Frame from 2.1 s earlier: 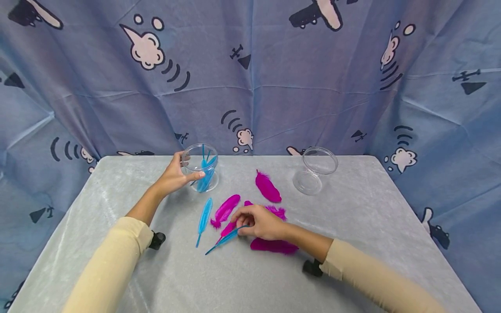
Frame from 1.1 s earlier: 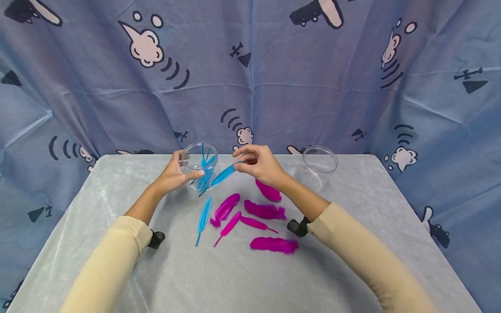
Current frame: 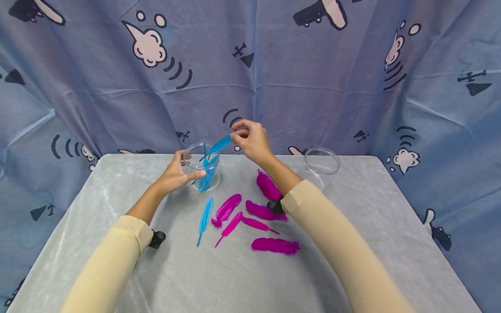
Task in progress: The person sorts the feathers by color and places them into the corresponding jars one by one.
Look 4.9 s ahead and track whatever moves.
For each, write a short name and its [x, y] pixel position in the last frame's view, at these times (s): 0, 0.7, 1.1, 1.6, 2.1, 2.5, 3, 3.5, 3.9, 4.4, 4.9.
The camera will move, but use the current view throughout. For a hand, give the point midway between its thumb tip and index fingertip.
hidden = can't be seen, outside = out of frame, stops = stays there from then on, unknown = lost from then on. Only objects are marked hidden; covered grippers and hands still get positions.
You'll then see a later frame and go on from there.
slim blue feather: [218, 146] [208, 161] [207, 171] hidden hidden hidden hidden hidden hidden hidden hidden
right hand: [240, 133] [225, 146] [220, 150] [232, 150] [238, 171] [230, 186] [221, 193] [216, 199] [216, 199] [218, 200] [223, 189]

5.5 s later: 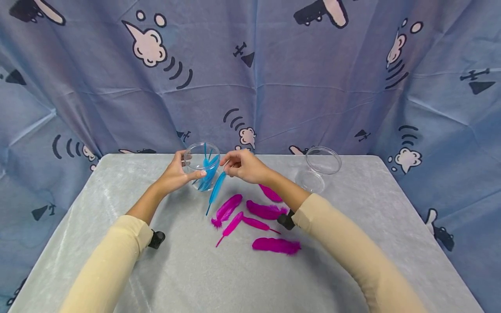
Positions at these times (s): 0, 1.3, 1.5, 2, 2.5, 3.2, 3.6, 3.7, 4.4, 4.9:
slim blue feather: [216, 190] [217, 134] [214, 142] [207, 158] hidden hidden hidden hidden hidden hidden
right hand: [232, 169] [239, 119] [235, 127] [225, 144] [227, 147] [271, 128] [311, 121] [319, 121] [342, 143] [333, 158]

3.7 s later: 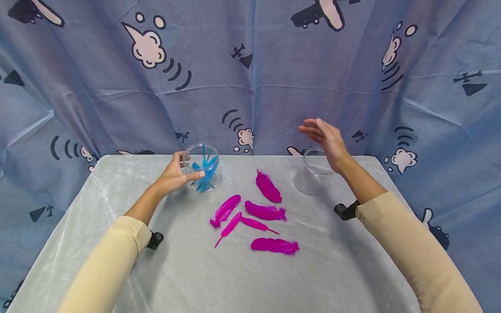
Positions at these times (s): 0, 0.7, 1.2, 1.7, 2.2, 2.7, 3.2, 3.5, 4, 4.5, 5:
fluffy magenta feather: [225, 210] [225, 210] [225, 210] [225, 210] [225, 210] [225, 210] [225, 210] [225, 210] [227, 209] [229, 206] [247, 182]
left hand: [204, 162] [204, 162] [204, 162] [202, 158] [206, 153] [235, 182] [236, 200] [237, 202] [238, 201] [240, 192] [254, 172]
right hand: [317, 122] [339, 144] [330, 159] [329, 160] stops

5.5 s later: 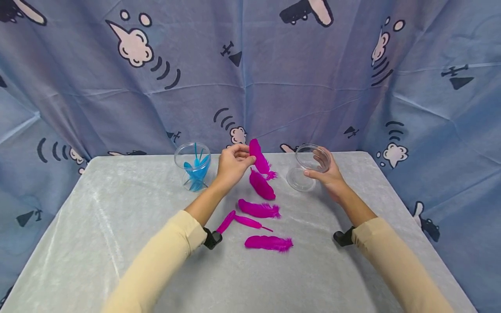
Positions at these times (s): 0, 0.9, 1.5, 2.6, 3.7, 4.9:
fluffy magenta feather: [261, 161] [286, 145] [303, 155] [300, 176] stops
left hand: [262, 154] [286, 142] [301, 147] [313, 162] [255, 189] [244, 211]

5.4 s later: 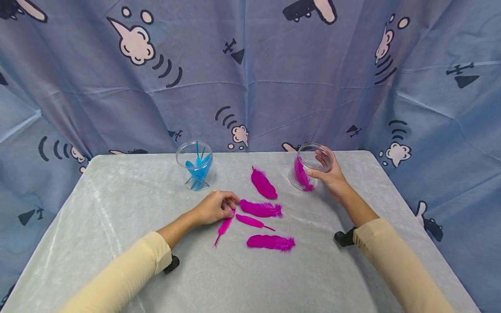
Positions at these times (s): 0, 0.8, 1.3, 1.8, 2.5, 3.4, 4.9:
slim pink feather: [225, 224] [226, 224] [232, 214] [250, 188] [273, 167] [291, 145] [310, 162]
left hand: [245, 209] [246, 204] [246, 192] [258, 167] [274, 148] [283, 132] [314, 149]

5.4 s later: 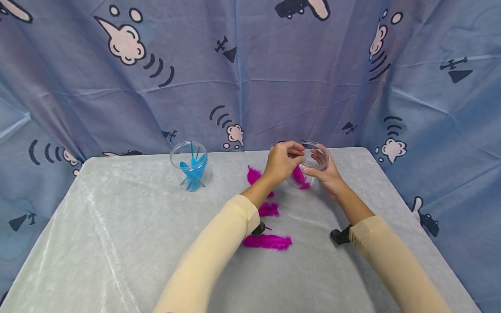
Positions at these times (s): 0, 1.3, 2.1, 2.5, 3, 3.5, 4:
long fluffy magenta feather: [267, 242] [267, 242] [268, 242] [271, 242] [272, 235] [277, 201] [293, 168]
left hand: [313, 154] [263, 225] [263, 238] [263, 236] [265, 216] [270, 186] [281, 158]

